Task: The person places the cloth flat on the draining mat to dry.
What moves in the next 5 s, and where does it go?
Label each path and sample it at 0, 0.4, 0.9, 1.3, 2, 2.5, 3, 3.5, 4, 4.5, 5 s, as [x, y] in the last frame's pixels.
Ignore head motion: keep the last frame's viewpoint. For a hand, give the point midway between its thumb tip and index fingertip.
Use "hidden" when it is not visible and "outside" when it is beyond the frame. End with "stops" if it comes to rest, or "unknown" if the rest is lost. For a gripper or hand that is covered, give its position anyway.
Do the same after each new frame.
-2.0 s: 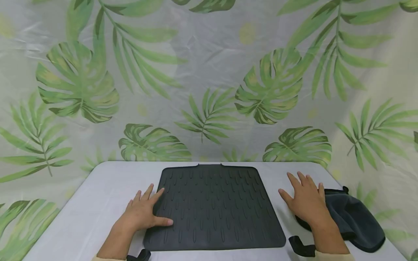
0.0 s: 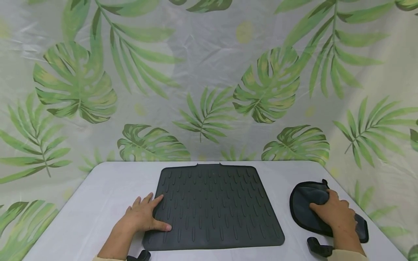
grey and yellow microfiber cloth: [323, 210] [318, 206] [314, 202] [312, 198] [310, 184] [310, 172] [308, 167] [296, 168] [283, 170] [271, 174] [257, 176]
right hand: [321, 196] [320, 195] [322, 190] [321, 185] [324, 172] [326, 163] [324, 157] [311, 157] [296, 160] [284, 162] [270, 165]

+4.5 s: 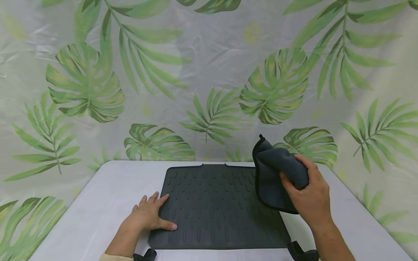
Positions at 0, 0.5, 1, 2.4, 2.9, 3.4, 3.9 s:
grey and yellow microfiber cloth: [278, 175] [265, 178] [254, 181] [230, 193] [226, 197] [225, 202] [224, 205]
right hand: [291, 164] [277, 166] [266, 170] [240, 184] stops

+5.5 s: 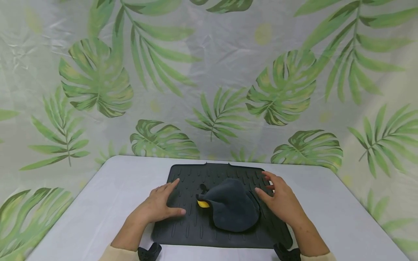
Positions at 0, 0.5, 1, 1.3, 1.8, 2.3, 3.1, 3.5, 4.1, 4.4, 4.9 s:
grey and yellow microfiber cloth: [231, 205] [231, 205] [231, 205] [231, 205] [231, 205] [231, 204] [229, 206] [228, 204] [227, 195] [223, 196] [222, 200]
left hand: [185, 194] [194, 189] [201, 195] [204, 197] [208, 206] [209, 203] [205, 204] [204, 202] [197, 194] [193, 192] [193, 197]
right hand: [261, 180] [269, 180] [275, 191] [275, 194] [265, 201] [259, 205] [256, 208] [257, 199] [264, 186] [261, 189] [256, 203]

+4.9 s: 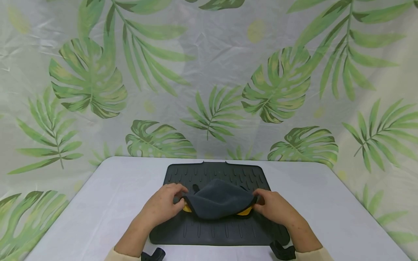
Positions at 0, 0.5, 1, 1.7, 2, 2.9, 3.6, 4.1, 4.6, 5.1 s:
left hand: [189, 196] [194, 203] [199, 208] [196, 200] [192, 194] [187, 197] [196, 206] [194, 205] [187, 195] [180, 188]
right hand: [253, 202] [252, 208] [250, 212] [260, 203] [264, 199] [256, 202] [249, 213] [255, 204] [258, 191] [263, 179]

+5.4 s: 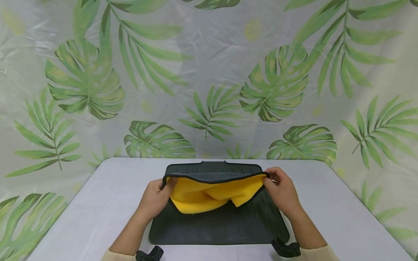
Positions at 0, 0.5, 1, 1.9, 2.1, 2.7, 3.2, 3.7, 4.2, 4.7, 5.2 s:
grey and yellow microfiber cloth: [215, 191] [215, 191] [213, 205] [210, 208] [209, 207] [211, 193] [211, 195] [211, 202] [211, 201] [211, 192] [210, 200]
left hand: [180, 186] [176, 186] [183, 193] [177, 223] [179, 218] [176, 184] [173, 180] [173, 198] [178, 209] [175, 187] [173, 184]
right hand: [265, 175] [263, 176] [255, 190] [247, 216] [247, 207] [256, 184] [256, 186] [252, 213] [255, 211] [254, 190] [255, 187]

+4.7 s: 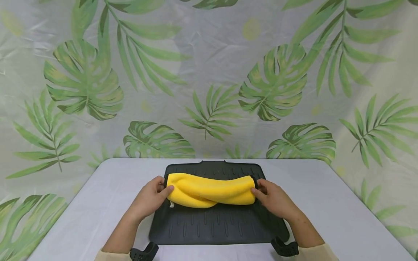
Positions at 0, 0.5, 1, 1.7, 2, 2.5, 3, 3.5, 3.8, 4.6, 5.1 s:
grey and yellow microfiber cloth: [211, 191] [210, 200] [210, 207] [211, 213] [212, 213] [212, 212] [212, 214] [213, 205] [213, 209] stops
left hand: [175, 187] [172, 184] [177, 193] [175, 209] [176, 197] [178, 189] [175, 189] [179, 179] [181, 185] [184, 186] [185, 179]
right hand: [254, 189] [255, 187] [252, 192] [253, 200] [251, 194] [251, 190] [250, 191] [255, 177] [254, 183] [253, 187] [253, 180]

